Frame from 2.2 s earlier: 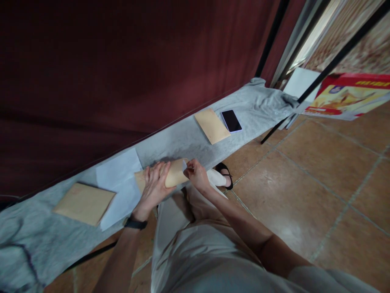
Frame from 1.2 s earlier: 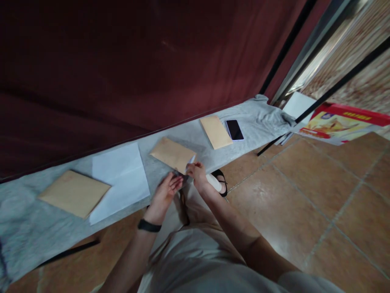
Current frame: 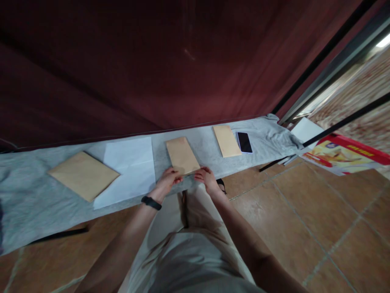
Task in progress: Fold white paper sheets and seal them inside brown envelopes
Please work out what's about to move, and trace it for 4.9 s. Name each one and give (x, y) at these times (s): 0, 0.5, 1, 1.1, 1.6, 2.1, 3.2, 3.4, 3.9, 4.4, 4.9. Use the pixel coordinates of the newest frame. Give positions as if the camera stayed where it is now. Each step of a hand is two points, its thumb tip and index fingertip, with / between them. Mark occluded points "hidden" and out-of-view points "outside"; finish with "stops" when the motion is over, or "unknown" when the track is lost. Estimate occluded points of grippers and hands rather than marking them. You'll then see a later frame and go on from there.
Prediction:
left hand: (183, 173)/(180, 172) (180, 176)/(176, 173) (165, 143)/(165, 146) (167, 140)/(166, 144) (169, 141)/(166, 143) (179, 144)/(181, 138) (189, 159)/(190, 151) (190, 164)/(192, 156) (191, 181)/(194, 170) (189, 181)/(193, 174) (188, 181)/(192, 175)
right hand: (199, 170)/(200, 169) (192, 177)/(186, 170) (189, 182)/(184, 173) (189, 182)/(183, 173) (190, 182)/(183, 173) (189, 182)/(183, 173) (190, 181)/(187, 172) (194, 181)/(190, 169) (197, 180)/(192, 166) (202, 178)/(194, 168) (186, 161)/(181, 153)

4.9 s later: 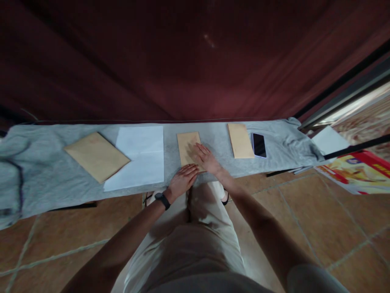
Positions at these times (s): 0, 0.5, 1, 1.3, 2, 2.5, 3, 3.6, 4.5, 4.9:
left hand: (196, 177)/(200, 171) (196, 177)/(200, 171) (195, 174)/(199, 171) (195, 146)/(197, 140) (198, 152)/(201, 144) (196, 162)/(200, 153) (197, 178)/(196, 165) (195, 180)/(196, 169) (194, 181)/(196, 171) (189, 177)/(195, 172)
right hand: (196, 156)/(192, 147) (189, 155)/(188, 145) (199, 176)/(194, 166) (200, 175)/(194, 166) (200, 176)/(194, 167) (201, 177)/(194, 167) (202, 176)/(194, 167) (200, 174)/(195, 170) stops

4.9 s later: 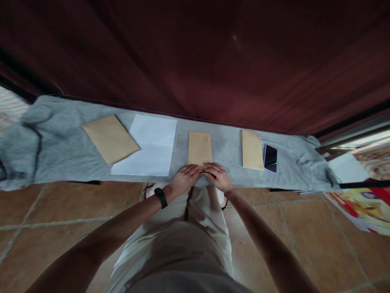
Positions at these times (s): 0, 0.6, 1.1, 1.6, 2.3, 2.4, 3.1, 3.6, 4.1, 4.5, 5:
left hand: (194, 177)/(201, 172) (196, 174)/(200, 173) (194, 177)/(202, 174) (195, 170)/(201, 166) (208, 147)/(212, 139) (208, 147)/(212, 140) unknown
right hand: (206, 174)/(203, 173) (208, 172)/(206, 172) (208, 172)/(206, 172) (196, 182)/(197, 169) (196, 182)/(197, 168) (196, 182)/(197, 168) (196, 179)/(197, 168) (207, 171)/(205, 161) (206, 167)/(206, 168) (207, 176)/(203, 171) (200, 181)/(198, 170)

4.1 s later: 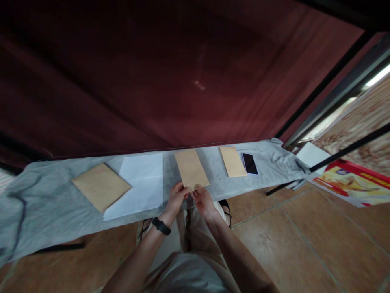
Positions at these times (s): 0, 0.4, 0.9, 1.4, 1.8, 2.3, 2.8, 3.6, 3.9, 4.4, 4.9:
brown envelope: (191, 169) (187, 175) stops
left hand: (192, 188)/(190, 185) (185, 192)/(182, 189) (181, 177)/(181, 170) (189, 168)/(192, 161) (191, 171)/(194, 163) (195, 181)/(199, 173) (197, 194)/(201, 184) (195, 210)/(193, 197) (195, 210)/(195, 195) (192, 203)/(195, 195) (193, 173)/(193, 165)
right hand: (196, 186)/(196, 187) (199, 195)/(195, 192) (194, 202)/(190, 192) (194, 205)/(189, 191) unknown

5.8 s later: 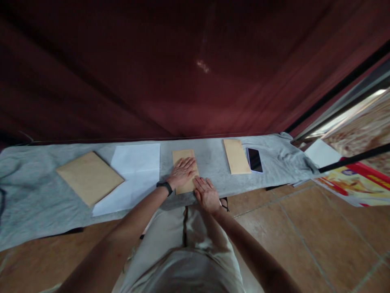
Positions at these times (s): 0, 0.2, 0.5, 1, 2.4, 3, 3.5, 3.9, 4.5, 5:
left hand: (194, 173)/(196, 163) (195, 175)/(197, 165) (195, 179)/(197, 168) (192, 204)/(193, 188) (197, 178)/(196, 167) (196, 169)/(193, 158) (195, 175)/(194, 165) (194, 204)/(194, 189) (188, 197)/(194, 189) (188, 187)/(193, 182)
right hand: (195, 191)/(193, 181) (195, 192)/(193, 180) (195, 192)/(193, 182) (196, 192)/(193, 181) (200, 200)/(195, 189) (201, 200)/(194, 189) (200, 201)/(194, 189) (199, 200)/(194, 190) (202, 195)/(200, 184) (203, 185)/(199, 180)

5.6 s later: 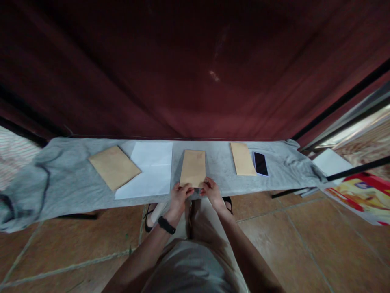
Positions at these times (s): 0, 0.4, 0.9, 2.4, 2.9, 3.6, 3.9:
left hand: (192, 183)/(187, 184) (191, 184)/(187, 186) (190, 187)/(185, 179) (201, 169)/(205, 161) (202, 175)/(206, 167) (201, 186)/(206, 178) (201, 194)/(206, 184)
right hand: (201, 183)/(200, 180) (205, 185)/(203, 180) (201, 193)/(197, 183) (199, 195)/(195, 185) (199, 197)/(197, 186) (206, 199)/(200, 188) (208, 200)/(201, 190)

